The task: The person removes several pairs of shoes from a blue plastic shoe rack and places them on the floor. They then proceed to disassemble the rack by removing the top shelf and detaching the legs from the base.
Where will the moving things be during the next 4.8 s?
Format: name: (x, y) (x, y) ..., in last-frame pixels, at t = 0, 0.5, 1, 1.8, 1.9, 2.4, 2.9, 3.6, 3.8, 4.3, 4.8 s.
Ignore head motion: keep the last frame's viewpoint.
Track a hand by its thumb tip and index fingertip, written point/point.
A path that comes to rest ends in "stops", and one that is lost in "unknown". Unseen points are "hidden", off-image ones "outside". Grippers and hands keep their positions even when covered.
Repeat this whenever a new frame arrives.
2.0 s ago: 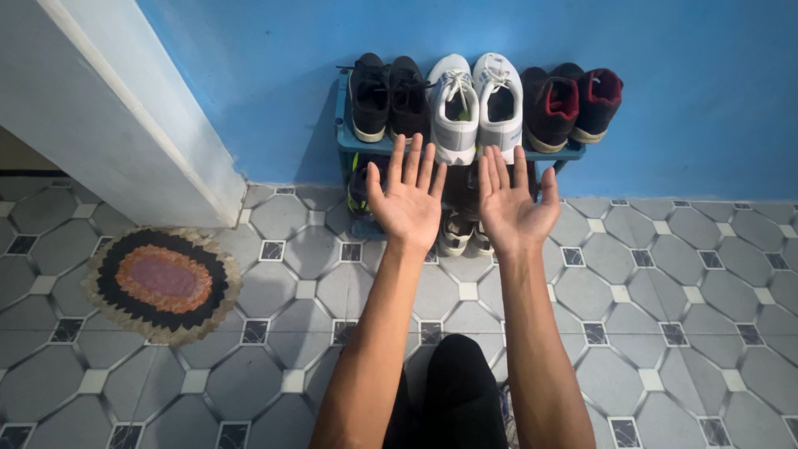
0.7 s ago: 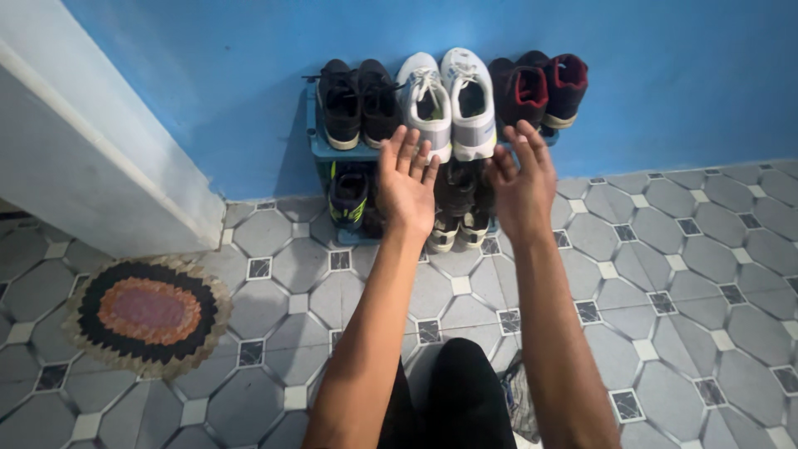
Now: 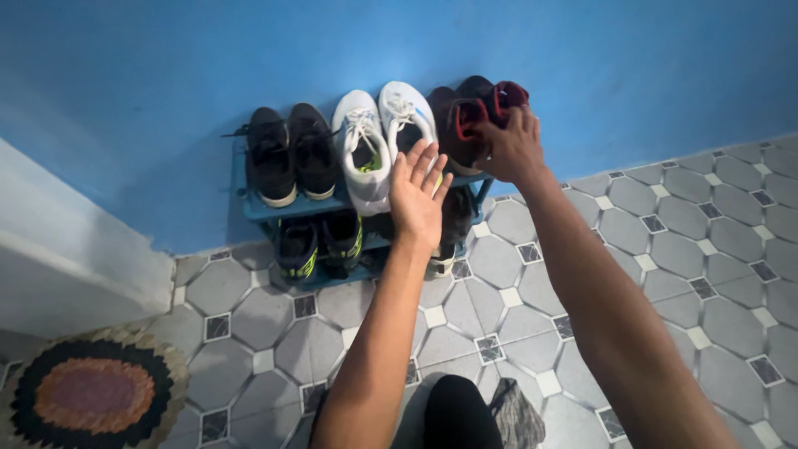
black and red sneakers pair: (478, 118) (475, 125) (504, 122) (551, 190) (563, 201) (618, 242) (621, 248) (611, 281) (614, 281) (619, 289) (619, 289)
left hand: (399, 159)/(424, 143) (404, 168)/(429, 155) (424, 171)/(436, 160) (508, 227)/(496, 188) (520, 234)/(511, 199) (524, 228)/(549, 227) (543, 219)/(566, 218) (547, 236)/(567, 239) (549, 238)/(567, 241) (547, 229)/(569, 227) (472, 201)/(491, 188)
right hand: (479, 166)/(477, 127) (473, 172)/(473, 141) (488, 187)/(502, 173) (517, 255)/(523, 249) (531, 268)/(537, 257) (590, 284)/(599, 277) (596, 280)/(608, 272) (608, 306)/(608, 301) (612, 307)/(607, 296) (599, 281)/(605, 273) (536, 206)/(541, 189)

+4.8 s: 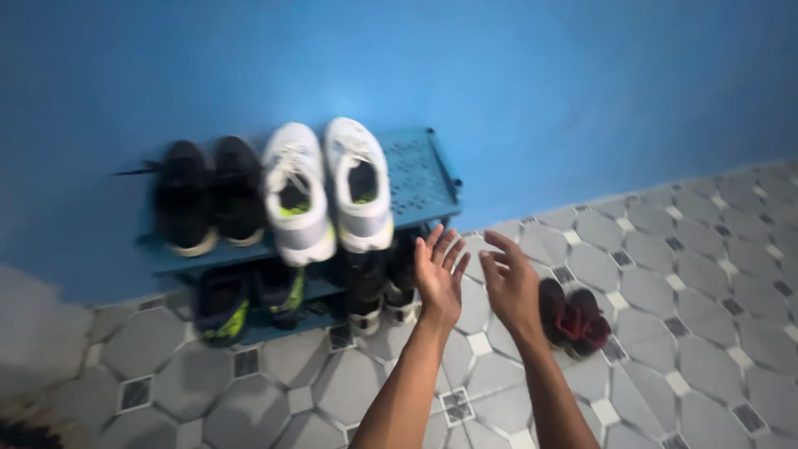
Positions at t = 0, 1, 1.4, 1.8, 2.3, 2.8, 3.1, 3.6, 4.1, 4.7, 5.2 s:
white running shoes pair: (328, 190) (328, 190) (340, 174) (361, 171) (527, 187) (576, 189) (564, 197) (570, 237) (549, 253) (529, 281) (520, 286)
left hand: (418, 244)/(441, 229) (171, 245)/(217, 202) (167, 243)/(216, 202) (214, 234)/(258, 198) (403, 232)/(427, 210) (533, 273)/(490, 231) (519, 265)/(492, 235) (483, 252)/(509, 241) (483, 253)/(508, 246) (476, 260)/(496, 255) (479, 264)/(499, 262)
right hand: (486, 254)/(491, 234) (298, 239)/(305, 192) (300, 261)/(311, 204) (338, 271)/(357, 227) (488, 302)/(521, 268) (523, 322)/(548, 299) (513, 319)/(536, 294) (532, 323)/(555, 305) (524, 307)/(543, 289) (510, 320)/(523, 306) (508, 330)/(516, 314)

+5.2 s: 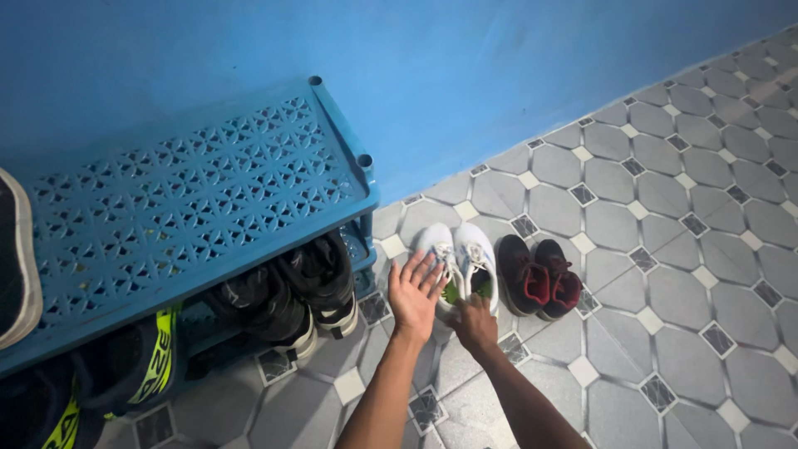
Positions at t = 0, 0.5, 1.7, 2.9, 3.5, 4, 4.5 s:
black white-soled sneakers pair: (17, 259) (17, 259) (17, 259) outside (21, 181) (355, 168) (706, 259)
left hand: (393, 264)/(421, 253) (390, 266)/(419, 254) outside/(115, 277) outside outside outside/(44, 299) (496, 302)/(548, 269)
right hand: (448, 324)/(456, 302) (446, 316)/(453, 282) (494, 323)/(407, 255) outside outside (252, 423)/(299, 381) (690, 384)/(739, 369)

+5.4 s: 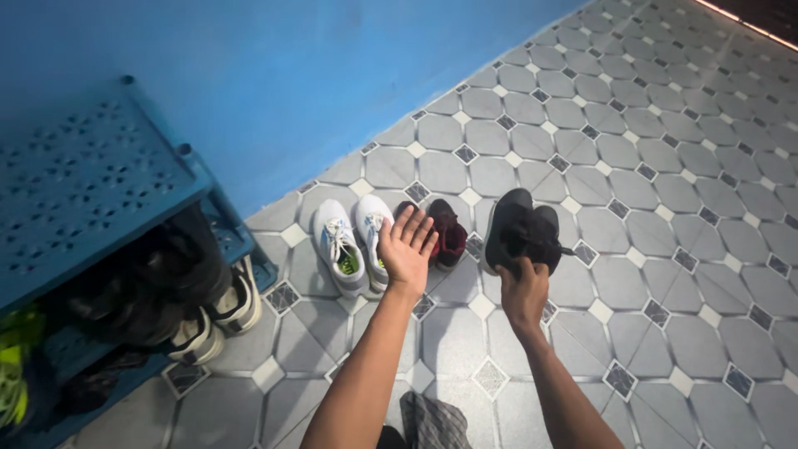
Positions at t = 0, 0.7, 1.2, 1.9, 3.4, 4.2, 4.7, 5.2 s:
black white-soled sneakers pair: (524, 234) (499, 282) (496, 270) (494, 279) stops
black leather boots pair: (143, 284) (143, 284) (143, 284) (143, 284) (151, 262) (162, 284) (171, 302) (226, 300)
left hand: (385, 221)/(411, 208) (390, 224)/(413, 217) (389, 227)/(413, 219) (338, 224)/(371, 204) outside outside outside/(3, 317) outside/(55, 309)
right hand: (500, 268)/(515, 261) (483, 301)/(494, 294) (486, 285)/(487, 277) (527, 228)/(480, 208) (156, 319)/(131, 273) (161, 348)/(158, 305) (181, 378)/(191, 341) (241, 391)/(256, 354)

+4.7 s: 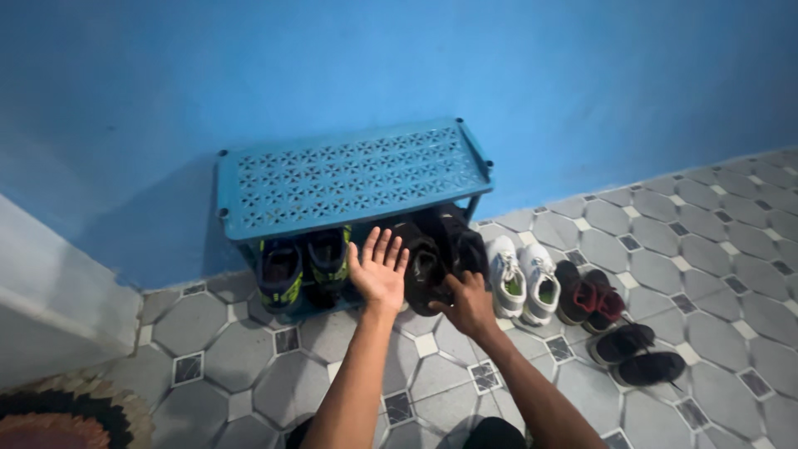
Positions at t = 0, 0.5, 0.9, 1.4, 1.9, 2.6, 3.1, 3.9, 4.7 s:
black leather boots pair: (438, 258) (477, 270) (590, 284) (741, 362) outside outside stops
left hand: (350, 245)/(377, 230) (378, 250)/(406, 234) (458, 258)/(485, 247) (555, 286)/(579, 283) (623, 301)/(649, 304) (601, 294)/(623, 298) (582, 284)/(604, 285) (412, 252)/(440, 239) (161, 298)/(196, 266)
right hand: (433, 306)/(447, 285) (472, 329)/(490, 309) (566, 338)/(592, 322) (691, 397)/(724, 398) (742, 443)/outside outside (694, 394)/(707, 394) (615, 272)/(566, 254) (288, 311)/(280, 260)

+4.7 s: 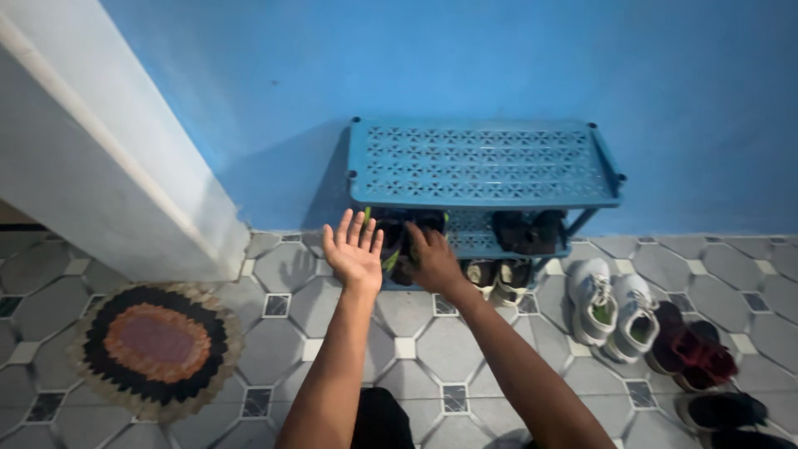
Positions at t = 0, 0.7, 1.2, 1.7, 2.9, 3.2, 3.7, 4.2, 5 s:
navy and neon sneakers pair: (401, 239) (415, 239) (443, 234) (580, 287) (691, 436) (703, 447) (726, 442) (708, 427) (744, 426)
left hand: (324, 227)/(349, 210) (324, 235)/(349, 219) (354, 227)/(382, 212) (502, 244)/(532, 237) (623, 316)/(652, 320) (610, 309)/(635, 314) (599, 301)/(621, 307) (593, 299)/(616, 304) (544, 284)/(569, 286)
right hand: (406, 267)/(412, 222) (381, 278)/(394, 244) (421, 262)/(439, 249) (585, 307)/(600, 304) (661, 427)/(683, 433) (668, 433)/(679, 441) (677, 425)/(687, 430) (690, 417)/(687, 416) (728, 361)/(672, 329)

